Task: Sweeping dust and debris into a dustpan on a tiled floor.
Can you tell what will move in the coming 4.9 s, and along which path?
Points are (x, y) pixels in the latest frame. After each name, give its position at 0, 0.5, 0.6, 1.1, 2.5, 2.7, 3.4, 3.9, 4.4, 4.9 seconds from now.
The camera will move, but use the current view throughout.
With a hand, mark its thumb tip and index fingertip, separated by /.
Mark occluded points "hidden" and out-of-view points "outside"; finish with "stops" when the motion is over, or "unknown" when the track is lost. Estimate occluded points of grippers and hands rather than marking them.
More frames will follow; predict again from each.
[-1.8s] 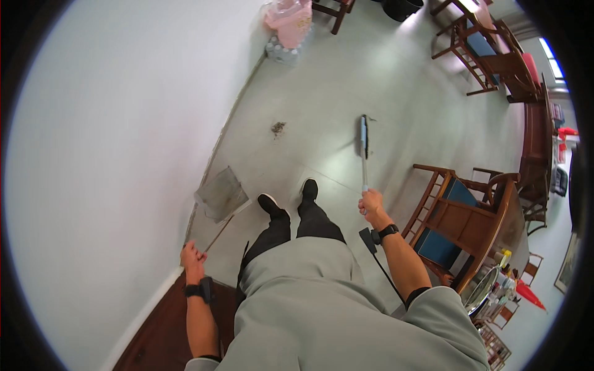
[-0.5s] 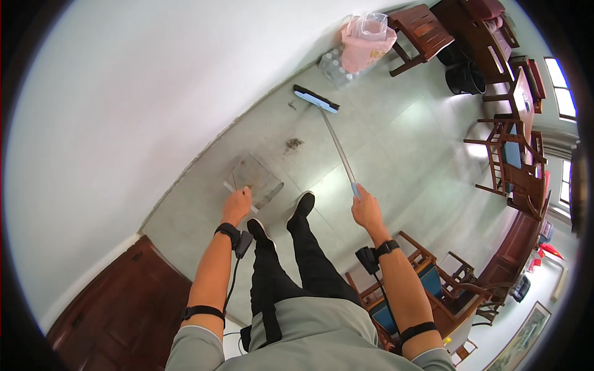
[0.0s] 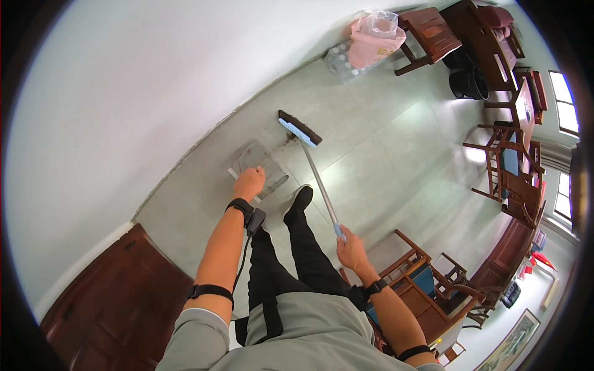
blue broom with dark bristles: (314, 169) (292, 205) (301, 202) (297, 201) (286, 214) (261, 244) (286, 225) (254, 280) (280, 234) (251, 285)
long-handled metal dustpan: (262, 165) (254, 172) (255, 174) (242, 182) (220, 212) (216, 214) (215, 232) (220, 244) (216, 259) (221, 267)
left hand: (260, 168)/(255, 179) (251, 174)/(247, 185) (248, 178)/(245, 190) (237, 185)/(235, 196) (219, 218)/(218, 224) (216, 219)/(215, 224) (212, 243)/(212, 249) (205, 248)/(207, 253) (208, 268)/(211, 271) (208, 270)/(211, 273)
right hand: (341, 238)/(343, 226) (345, 281)/(344, 270) (349, 278)/(349, 265) (335, 263)/(336, 251) (310, 274)/(314, 261) (296, 289)/(296, 275) (318, 281)/(320, 266) (312, 319)/(309, 308) (311, 277)/(314, 264) (292, 315)/(292, 304)

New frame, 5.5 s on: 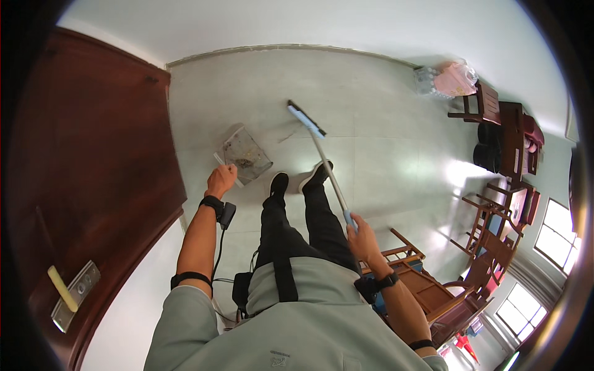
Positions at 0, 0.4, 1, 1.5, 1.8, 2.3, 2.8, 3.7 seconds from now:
blue broom with dark bristles: (325, 161) (272, 189) (316, 173) (365, 166) (362, 168) (344, 171) (363, 175) (361, 192)
long-handled metal dustpan: (243, 155) (233, 173) (231, 175) (233, 164) (235, 161) (229, 168) (223, 172) (233, 166)
left hand: (233, 165)/(229, 174) (223, 179)/(222, 188) (221, 188)/(220, 197) (221, 180)/(220, 189) (217, 181)/(217, 189) (211, 188)/(211, 196) (206, 188)/(206, 196) (206, 183)/(202, 191)
right hand: (350, 226)/(352, 214) (328, 243)/(327, 231) (383, 223)/(375, 217) (412, 208)/(410, 201) (416, 216)/(414, 213) (399, 221)/(398, 216) (415, 244)/(414, 238) (403, 247)/(402, 243)

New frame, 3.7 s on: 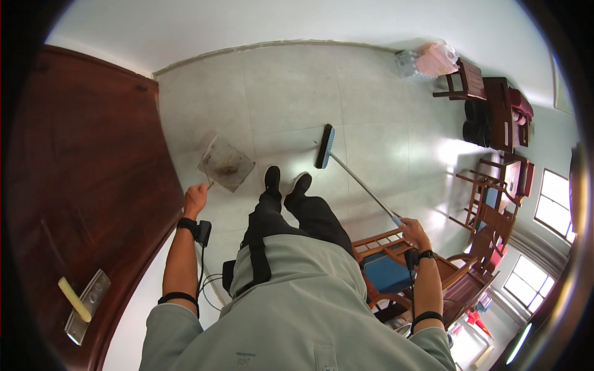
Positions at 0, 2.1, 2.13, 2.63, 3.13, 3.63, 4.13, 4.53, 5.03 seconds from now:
blue broom with dark bristles: (353, 175) (365, 190) (365, 189) (389, 192) (387, 203) (366, 203) (351, 195) (324, 198) (330, 171)
long-handled metal dustpan: (226, 164) (229, 170) (229, 169) (244, 154) (253, 155) (242, 162) (236, 170) (230, 176) (224, 178)
left hand: (202, 184)/(199, 192) (199, 180)/(194, 186) (199, 180)/(194, 186) (212, 163)/(205, 172) (219, 164)/(209, 171) (211, 172)/(202, 179) (207, 183)/(202, 187) (224, 180)/(216, 185) (219, 181)/(214, 187)
right hand: (400, 223)/(399, 220) (397, 214)/(396, 217) (397, 214)/(396, 217) (431, 242)/(431, 235) (391, 265)/(387, 262) (371, 252)/(366, 250) (354, 242)/(351, 234) (334, 252)/(330, 244) (329, 227)/(332, 222)

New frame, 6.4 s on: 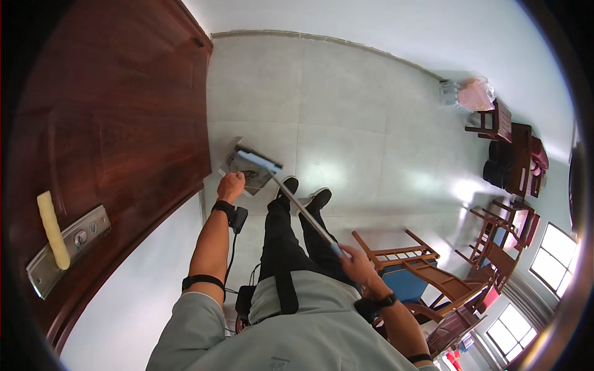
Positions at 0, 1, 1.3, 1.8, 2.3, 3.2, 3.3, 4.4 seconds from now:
blue broom with dark bristles: (289, 195) (404, 217) (410, 219) (427, 223) (456, 224) (477, 224) (475, 224) (482, 226)
long-handled metal dustpan: (251, 171) (301, 135) (382, 116) (485, 148) (513, 173) (531, 188) (531, 189) (525, 188)
left hand: (239, 173)/(237, 181) (282, 116)/(274, 124) (372, 80)/(360, 96) (492, 115)/(486, 120) (519, 155)/(513, 153) (536, 185)/(533, 178) (536, 187)/(533, 179) (517, 195)/(517, 188)
right hand: (342, 254)/(341, 243) (394, 273)/(393, 264) (394, 270)/(393, 263) (413, 251)/(408, 247) (445, 239)/(441, 238) (472, 235)/(469, 234) (472, 235)/(468, 234) (484, 242)/(480, 241)

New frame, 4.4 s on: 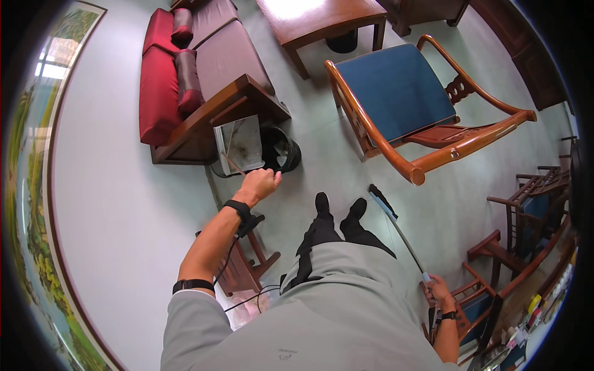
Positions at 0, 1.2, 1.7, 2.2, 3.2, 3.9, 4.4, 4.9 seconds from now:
blue broom with dark bristles: (399, 231) (402, 233) (393, 251) (362, 309) (302, 370) outside outside outside
long-handled metal dustpan: (239, 146) (266, 151) (302, 177) (331, 240) (351, 352) outside outside outside
left hand: (279, 174)/(268, 182) (260, 150)/(247, 161) (261, 168)/(249, 179) (313, 218)/(299, 223) (379, 350)/(369, 344) outside outside outside
right hand: (427, 283)/(426, 277) (412, 286)/(412, 281) (386, 303)/(386, 301) (325, 337)/(323, 336) (278, 362)/(278, 362) outside outside outside

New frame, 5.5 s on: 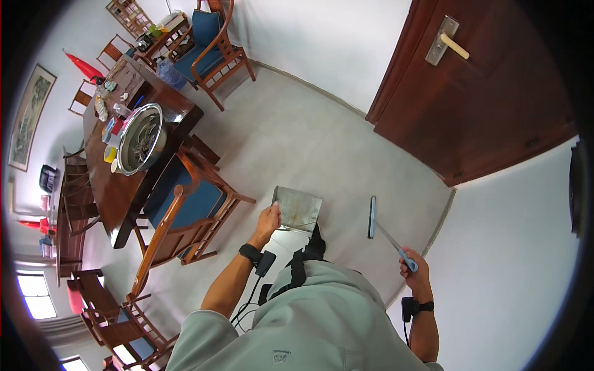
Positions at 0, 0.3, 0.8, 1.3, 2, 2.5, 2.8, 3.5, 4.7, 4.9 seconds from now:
blue broom with dark bristles: (385, 234) (387, 215) (386, 181) (377, 150) (322, 98) (284, 68) (277, 62) (274, 75) (261, 102) (266, 106)
long-handled metal dustpan: (297, 210) (293, 196) (291, 177) (287, 160) (274, 137) (275, 101) (279, 87) (277, 85) (276, 107) (278, 114)
left hand: (276, 202)/(280, 214) (275, 194)/(279, 205) (259, 183)/(266, 195) (244, 178)/(254, 187) (257, 142)/(259, 147) (276, 112)/(266, 110) (287, 99)/(271, 95) (283, 90)/(279, 90) (255, 106)/(254, 109) (253, 107)/(254, 112)
right hand: (410, 252)/(404, 248) (410, 231)/(405, 229) (409, 191)/(404, 193) (396, 161)/(391, 163) (339, 111)/(339, 116) (293, 81)/(296, 89) (285, 77)/(287, 81) (275, 77)/(276, 83) (361, 62)/(359, 64) (398, 60)/(396, 61)

